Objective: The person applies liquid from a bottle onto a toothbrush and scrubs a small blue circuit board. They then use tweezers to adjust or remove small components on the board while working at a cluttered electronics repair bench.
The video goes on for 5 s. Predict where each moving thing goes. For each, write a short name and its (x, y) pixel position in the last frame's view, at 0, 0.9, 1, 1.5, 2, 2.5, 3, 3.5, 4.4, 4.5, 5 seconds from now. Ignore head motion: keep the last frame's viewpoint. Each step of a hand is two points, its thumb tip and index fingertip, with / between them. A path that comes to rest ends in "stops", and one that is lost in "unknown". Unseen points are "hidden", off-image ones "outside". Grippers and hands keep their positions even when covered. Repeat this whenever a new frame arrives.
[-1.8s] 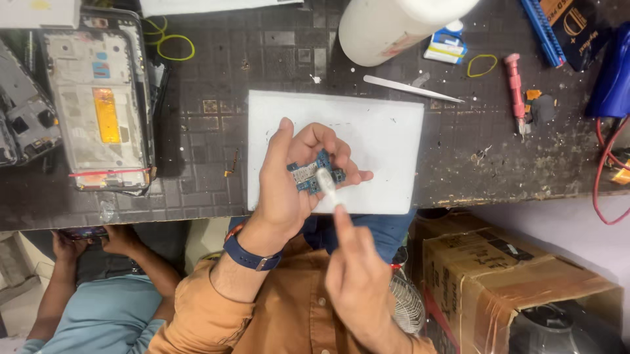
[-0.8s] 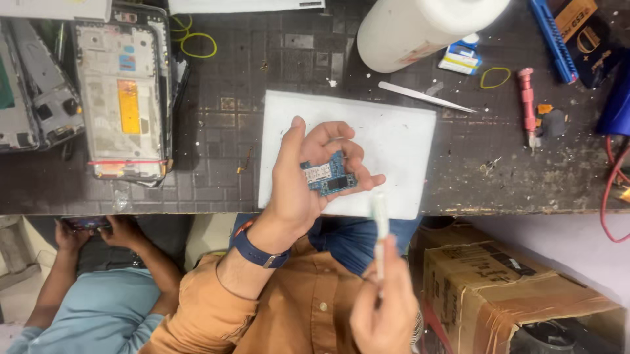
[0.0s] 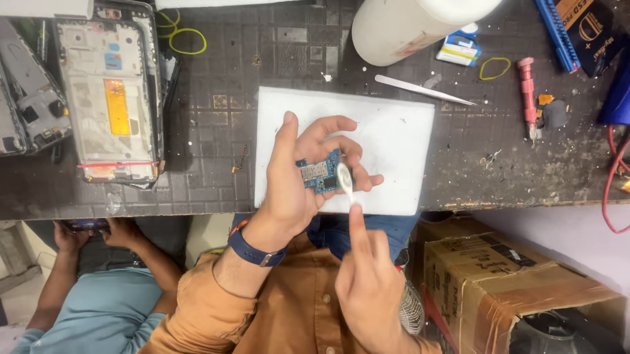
small blue circuit board: (323, 173) (324, 174) (324, 175) (328, 178) (330, 175) (331, 176) (326, 176) (348, 253) (377, 274) (378, 270) (359, 198)
white and orange toothbrush: (355, 208) (354, 211) (362, 229) (399, 240) (395, 230) (354, 241) (353, 234) (428, 230) (441, 240) (444, 240) (408, 271)
left hand: (283, 114)/(353, 131) (283, 112)/(353, 131) (284, 109)/(353, 131) (285, 112)/(353, 145) (286, 114)/(353, 147) (286, 114)/(353, 148) (278, 116)/(351, 151) (289, 170)/(374, 230) (327, 169)/(401, 235) (327, 168)/(399, 230) (328, 125)/(383, 170)
right hand: (354, 257)/(358, 212) (353, 259)/(361, 214) (365, 273)/(372, 227) (392, 273)/(413, 235) (389, 266)/(408, 224) (354, 248)/(372, 209) (346, 233)/(367, 198) (388, 250)/(406, 216) (477, 302)/(461, 281) (471, 286)/(436, 253) (385, 268)/(419, 249)

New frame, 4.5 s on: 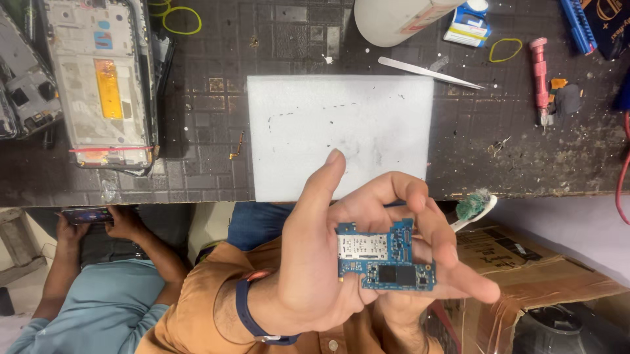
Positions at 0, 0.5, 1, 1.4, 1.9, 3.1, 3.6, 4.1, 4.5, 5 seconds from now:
small blue circuit board: (384, 257) (364, 183) (352, 163) (349, 161) (345, 169) (343, 163) stops
white and orange toothbrush: (453, 228) (414, 262) (363, 210) (371, 200) (356, 199) (336, 201) (338, 198) (339, 192) (336, 203) (337, 205)
left hand: (330, 151)/(407, 216) (332, 107)/(390, 154) (317, 97)/(373, 138) (311, 97)/(367, 135) (316, 99)/(373, 137) (297, 98)/(377, 145) (271, 101)/(375, 149) (259, 108)/(381, 137) (259, 110)/(385, 130) (257, 113)/(382, 126)
right hand: (480, 276)/(444, 242) (390, 258)/(426, 239) (362, 241)/(375, 200) (360, 239)/(372, 196) (361, 231)/(375, 186) (337, 242)/(346, 193) (339, 244)/(349, 194) (340, 248)/(351, 193) stops

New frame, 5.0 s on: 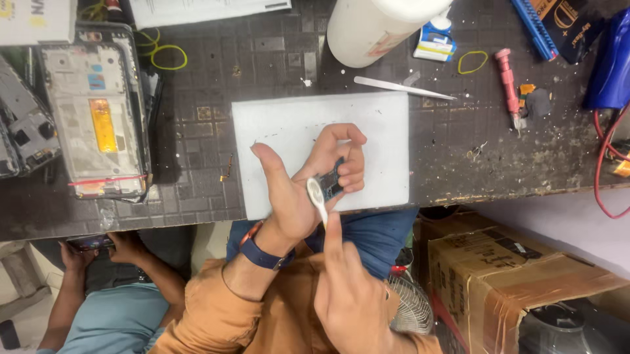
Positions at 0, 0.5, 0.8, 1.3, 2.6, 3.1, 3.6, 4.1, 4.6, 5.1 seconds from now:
small blue circuit board: (330, 182) (327, 184) (328, 180) (326, 188) (325, 186) (321, 186) (320, 201) (358, 199) (389, 167) (388, 168)
white and orange toothbrush: (326, 220) (320, 220) (323, 214) (324, 234) (327, 236) (382, 214) (371, 178) (407, 172) (438, 133) (437, 133)
left hand: (243, 140)/(362, 145) (244, 139)/(357, 148) (244, 143)/(356, 148) (241, 145)/(349, 147) (236, 139)/(345, 149) (231, 142)/(340, 147) (250, 155)/(329, 174) (318, 179)/(349, 157) (343, 170)/(343, 159) (351, 177)/(350, 168)
right hand: (329, 263)/(336, 212) (329, 264)/(335, 210) (329, 263)/(335, 209) (332, 270)/(335, 215) (342, 279)/(338, 227) (358, 246)/(357, 219) (341, 210)/(340, 204) (381, 199)/(374, 186) (407, 162)/(397, 157) (404, 164)/(393, 157)

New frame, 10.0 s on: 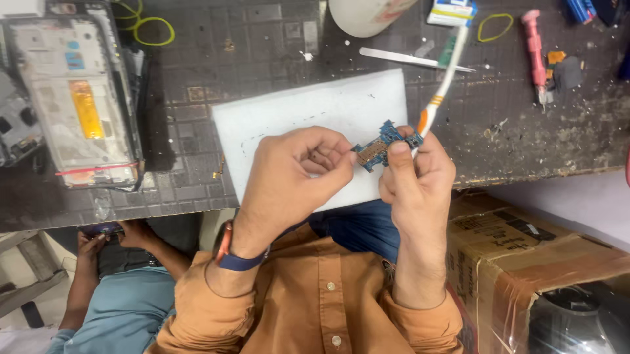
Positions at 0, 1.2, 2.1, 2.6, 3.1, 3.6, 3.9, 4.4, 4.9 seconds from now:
small blue circuit board: (385, 146) (379, 147) (385, 145) (397, 144) (407, 143) (404, 145) (375, 81) (391, 10) (370, 127)
white and orange toothbrush: (435, 101) (418, 98) (431, 98) (450, 101) (464, 110) (459, 116) (471, 127) (481, 123) (465, 116)
white plastic bottle: (367, 11) (367, 11) (367, 11) (367, 11) (367, 11) (367, 11) (367, 11) outside outside
left hand: (350, 160)/(349, 152) (347, 161)/(340, 156) (312, 142)/(321, 162) (327, 122)/(325, 146) (321, 140)/(329, 134) (388, 156)/(382, 130) (366, 102)/(358, 84) (395, 14)/outside (360, 127)/(365, 111)
right hand: (399, 141)/(391, 135) (390, 141)/(382, 136) (400, 139)/(391, 133) (411, 139)/(403, 135) (421, 158)/(414, 136) (421, 157)/(414, 135) (454, 156)/(421, 151) (465, 152)/(425, 150) (429, 148)/(413, 137)

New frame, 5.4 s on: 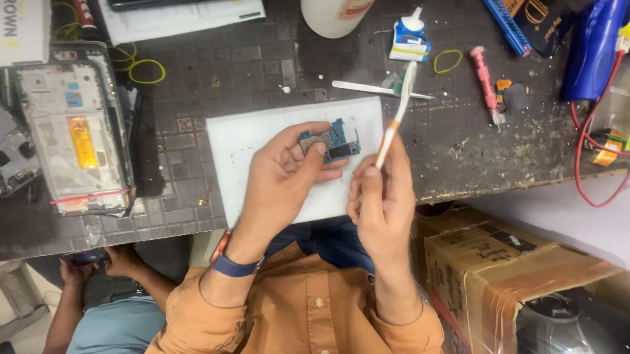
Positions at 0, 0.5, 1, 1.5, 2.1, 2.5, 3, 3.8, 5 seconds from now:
small blue circuit board: (330, 142) (328, 145) (328, 153) (333, 155) (330, 155) (326, 146) (331, 151) (336, 154) (337, 152)
white and orange toothbrush: (394, 126) (353, 183) (352, 185) (357, 182) (356, 183) (374, 216) (372, 204) (353, 201) (341, 201)
left hand: (322, 147)/(329, 123) (323, 151)/(331, 129) (325, 157)/(334, 137) (329, 158)/(337, 139) (327, 158)/(337, 140) (317, 148)/(326, 131) (328, 155)/(332, 131) (331, 158)/(338, 138) (324, 149)/(336, 129)
right hand: (372, 169)/(396, 126) (355, 219)/(362, 177) (353, 225)/(362, 175) (355, 228)/(367, 178) (354, 238)/(366, 186) (370, 256)/(386, 211) (369, 243)/(385, 198) (357, 241)/(366, 192) (347, 242)/(353, 196)

